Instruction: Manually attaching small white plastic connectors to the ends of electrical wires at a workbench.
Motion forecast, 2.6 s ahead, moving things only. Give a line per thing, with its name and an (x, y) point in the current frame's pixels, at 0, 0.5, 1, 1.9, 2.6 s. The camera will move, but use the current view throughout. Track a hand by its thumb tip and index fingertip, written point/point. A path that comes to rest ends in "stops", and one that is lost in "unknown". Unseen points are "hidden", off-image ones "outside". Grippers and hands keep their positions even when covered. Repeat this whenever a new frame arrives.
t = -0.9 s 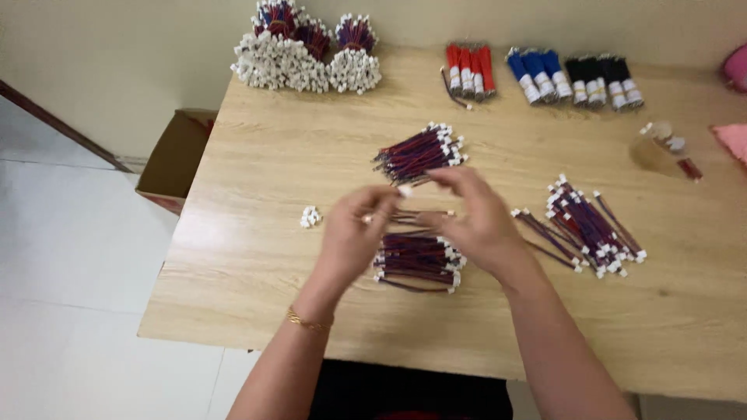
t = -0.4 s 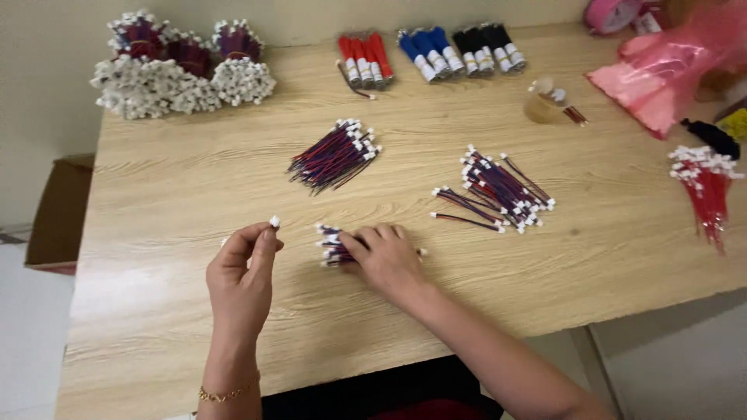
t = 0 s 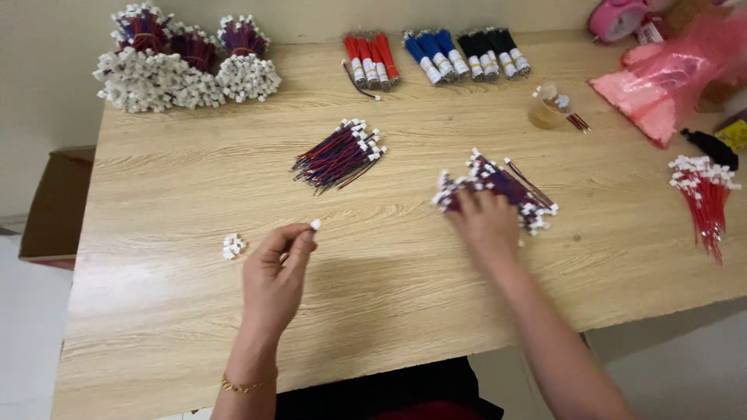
single red-blue wire with white connector: (301, 237) (328, 239) (343, 223) (343, 228) (353, 232)
left hand: (307, 234)/(310, 227) (337, 234)/(342, 230) (313, 239)/(317, 240) (316, 230)/(319, 231) (295, 243)/(291, 234)
right hand: (447, 215)/(458, 191) (346, 227)/(346, 221) (363, 209)/(378, 177) (337, 230)/(335, 230) (340, 234)/(339, 234)

